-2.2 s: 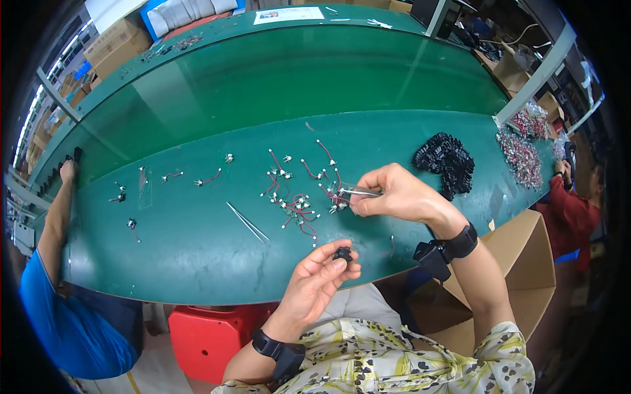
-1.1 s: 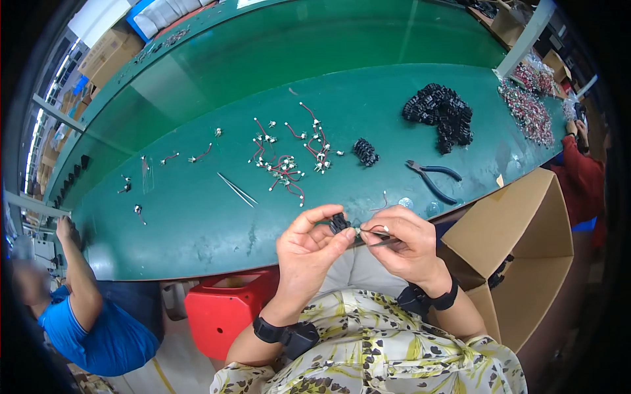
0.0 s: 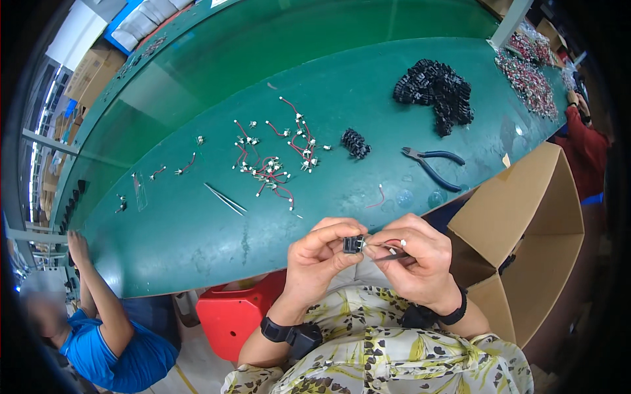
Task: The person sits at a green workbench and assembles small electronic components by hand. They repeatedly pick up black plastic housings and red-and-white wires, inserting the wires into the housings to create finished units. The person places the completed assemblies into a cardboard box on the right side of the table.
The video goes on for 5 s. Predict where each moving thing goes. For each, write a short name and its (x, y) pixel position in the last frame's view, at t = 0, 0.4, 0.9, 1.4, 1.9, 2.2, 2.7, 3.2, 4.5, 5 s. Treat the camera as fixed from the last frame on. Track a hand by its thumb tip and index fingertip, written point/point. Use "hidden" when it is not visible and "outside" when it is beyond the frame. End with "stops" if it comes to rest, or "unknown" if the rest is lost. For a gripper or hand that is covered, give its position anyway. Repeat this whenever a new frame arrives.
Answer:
metal tweezers: (391, 257) (388, 264) (389, 258) (379, 268) (375, 270) (364, 257) (361, 259) (358, 252) (347, 243) (357, 244)
black plastic housing: (352, 244) (354, 244) (354, 247) (353, 253) (347, 263) (345, 258) (345, 256) (339, 248) (324, 239) (134, 214)
red wire with connector: (383, 243) (378, 253) (380, 251) (372, 263) (357, 273) (362, 278) hidden hidden (339, 245) (139, 219)
left hand: (358, 259)/(356, 231) (357, 262)/(362, 230) (346, 263)/(359, 224) (338, 251)/(348, 228) (347, 268)/(356, 251) (348, 268)/(350, 247) (352, 266)/(349, 245) (346, 258)/(341, 237) (328, 248)/(321, 227) (204, 233)/(234, 213)
right hand: (380, 252)/(375, 241) (386, 252)/(373, 244) (377, 254)/(363, 234) (382, 255)/(360, 236) (367, 272)/(350, 253) (379, 265)/(375, 252) (383, 266)/(373, 252) (365, 260)/(362, 248) (356, 250)/(355, 238) (338, 258)/(341, 241)

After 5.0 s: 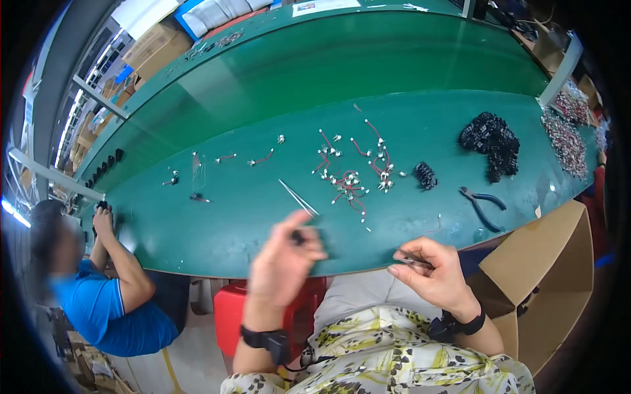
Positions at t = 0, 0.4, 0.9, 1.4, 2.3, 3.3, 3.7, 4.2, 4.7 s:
metal tweezers: (412, 261) (412, 253) (422, 185) (399, 167) (440, 242) (424, 291) (421, 291) (422, 286) (423, 286)
black plastic housing: (298, 237) (391, 246) (376, 232) (387, 238) (404, 270) (402, 265) (403, 269) (406, 260) (406, 259)
red wire with connector: hidden hidden hidden (386, 179) (424, 247) (421, 281) (425, 287) stops
left hand: (274, 225)/(307, 213) (382, 244)/(399, 227) (372, 234)/(380, 218) (384, 248)/(390, 228) (401, 281)/(408, 259) (394, 271)/(407, 250) (400, 278)/(412, 257) (407, 272)/(413, 250) (404, 268)/(413, 247)
right hand: (394, 271)/(399, 256) (397, 260)/(401, 233) (421, 198)/(422, 184) (401, 177)/(404, 172) (423, 254)/(415, 254) (420, 279)/(421, 267) (417, 282)/(419, 270) (422, 274)/(418, 263) (421, 276)/(419, 263)

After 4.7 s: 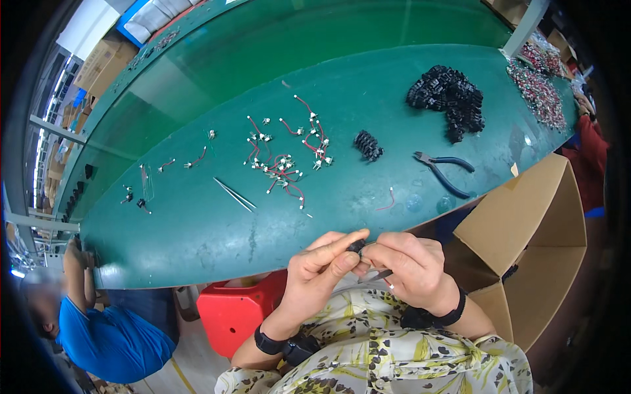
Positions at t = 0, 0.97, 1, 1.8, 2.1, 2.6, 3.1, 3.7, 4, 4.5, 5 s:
metal tweezers: (381, 275) (379, 234) (380, 234) (374, 266) (376, 256) (361, 261) (355, 251) (370, 254) (357, 248) (371, 237) (367, 236)
black plastic housing: (356, 246) (353, 237) (356, 239) (353, 261) (352, 261) (350, 258) (344, 249) (351, 256) (348, 252) (226, 215) (144, 236)
red wire with connector: (383, 277) (365, 257) (368, 260) (359, 273) (366, 286) (362, 276) (358, 267) (337, 265) (328, 264) (242, 215) (150, 231)
left hand: (353, 257)/(363, 231) (345, 238)/(358, 214) (345, 238)/(357, 214) (344, 266)/(355, 249) (348, 271)/(354, 250) (354, 266)/(355, 247) (349, 258)/(350, 236) (357, 266)/(352, 242) (354, 257)/(352, 243) (230, 218)/(217, 204) (282, 210)/(323, 195)
right hand: (379, 262)/(370, 250) (364, 253)/(362, 224) (364, 255)/(362, 224) (366, 274)/(354, 251) (379, 269)/(374, 250) (378, 266)/(371, 251) (365, 259)/(363, 240) (372, 261)/(368, 246) (369, 254)/(365, 243) (364, 249)/(363, 231) (346, 245)/(345, 218)

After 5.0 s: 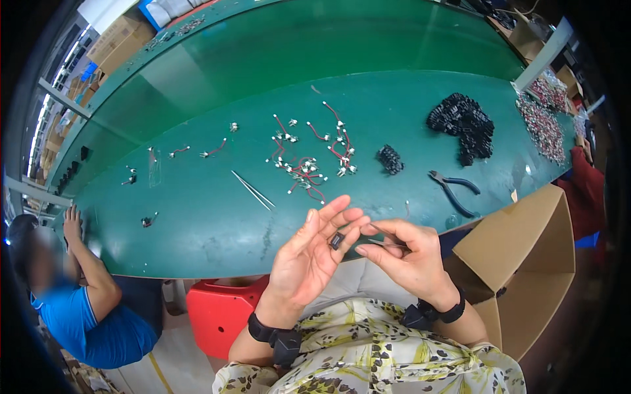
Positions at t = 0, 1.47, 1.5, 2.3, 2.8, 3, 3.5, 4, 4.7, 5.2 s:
metal tweezers: (386, 243) (364, 224) (362, 227) (358, 164) (371, 185) (383, 212) (408, 220) (418, 271) (404, 285) (404, 286)
black plastic housing: (337, 240) (342, 220) (342, 221) (344, 241) (332, 209) (339, 223) (359, 238) (369, 250) (378, 269) (377, 268)
red wire with connector: hidden hidden hidden (347, 166) (353, 183) (367, 212) (380, 246) (406, 268) (410, 287) (407, 289)
left hand: (308, 210)/(346, 201) (332, 230)/(337, 204) (332, 232)/(337, 205) (344, 255)/(350, 228) (341, 221)/(330, 195) (348, 237)/(337, 210) (367, 254)/(359, 227) (369, 268)/(372, 233) (379, 284)/(385, 256) (377, 283)/(382, 255)
right hand: (365, 250)/(367, 224) (353, 238)/(353, 208) (353, 240)/(352, 209) (359, 171)/(363, 165) (359, 199)/(349, 197) (367, 224)/(357, 217) (391, 240)/(384, 242) (402, 264)/(399, 249) (400, 274)/(392, 270) (401, 276)/(390, 267)

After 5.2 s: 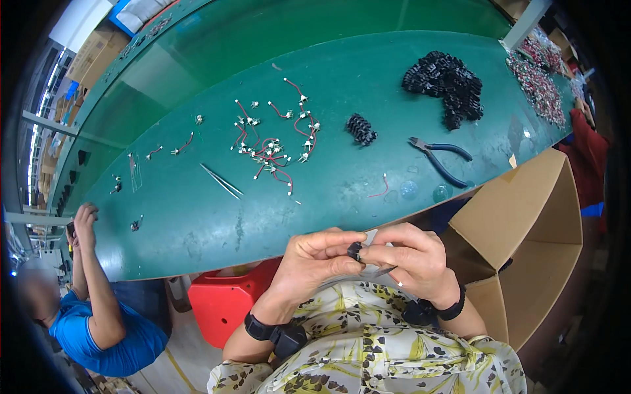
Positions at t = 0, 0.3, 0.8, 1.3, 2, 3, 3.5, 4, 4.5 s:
metal tweezers: (385, 271) (376, 272) (390, 234) (372, 231) (350, 249) (350, 241) (353, 226) (356, 234) (352, 229)
black plastic housing: (355, 251) (357, 251) (353, 241) (322, 241) (332, 241) (324, 239) (325, 224) (321, 236) (324, 227)
red wire with connector: (389, 275) (384, 277) (355, 268) (332, 264) (342, 266) (329, 251) (324, 245) hidden hidden
left hand: (356, 268)/(360, 237) (359, 266)/(363, 235) (352, 250)/(355, 227) (334, 254)/(337, 224) (343, 257)/(345, 232) (340, 253)/(332, 231) (342, 238)/(337, 214) (336, 248)/(330, 219) (338, 243)/(333, 220)
right hand: (384, 259)/(366, 251) (380, 261)/(365, 252) (368, 248)/(364, 229) (374, 250)/(372, 229) (373, 254)/(365, 240) (356, 249)/(358, 236) (358, 233)/(362, 224) (352, 244)/(353, 230) (352, 235)/(355, 227)

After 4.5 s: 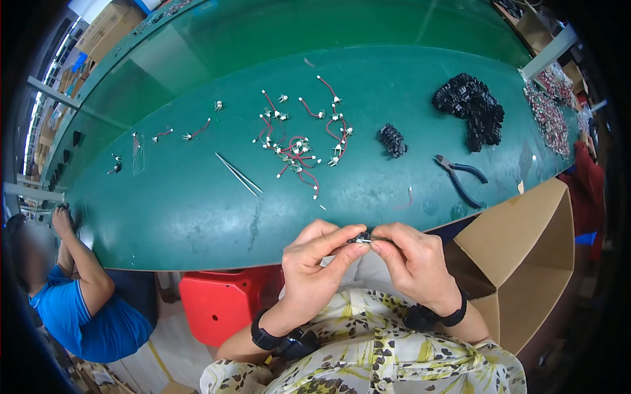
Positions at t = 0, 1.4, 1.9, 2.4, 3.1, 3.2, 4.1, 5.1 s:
metal tweezers: (375, 239) (373, 243) (365, 247) (348, 244) (411, 149) (416, 162) (453, 186) (428, 250)
black plastic housing: (362, 237) (358, 244) (355, 249) (338, 244) (120, 212) stops
red wire with connector: hidden (345, 243) (349, 246) (337, 240) (127, 214) stops
stack of black housings: (395, 146) (395, 146) (395, 146) (395, 146) (405, 150) (400, 160) (438, 182) (395, 163)
stack of black housings: (388, 135) (388, 135) (388, 135) (388, 135) (385, 140) (379, 153) (393, 164) (380, 261)
left hand: (359, 252)/(358, 229) (353, 253)/(356, 235) (354, 257)/(359, 240) (345, 250)/(347, 237) (270, 220)/(249, 185) (349, 216)/(339, 171) (404, 177)/(398, 150) (359, 256)/(377, 230)
right hand: (375, 245)/(378, 237) (376, 250)/(373, 236) (377, 253)/(374, 242) (366, 246)/(364, 235) (398, 159)/(407, 135) (398, 173)/(403, 148) (427, 197)/(430, 171) (395, 268)/(400, 247)

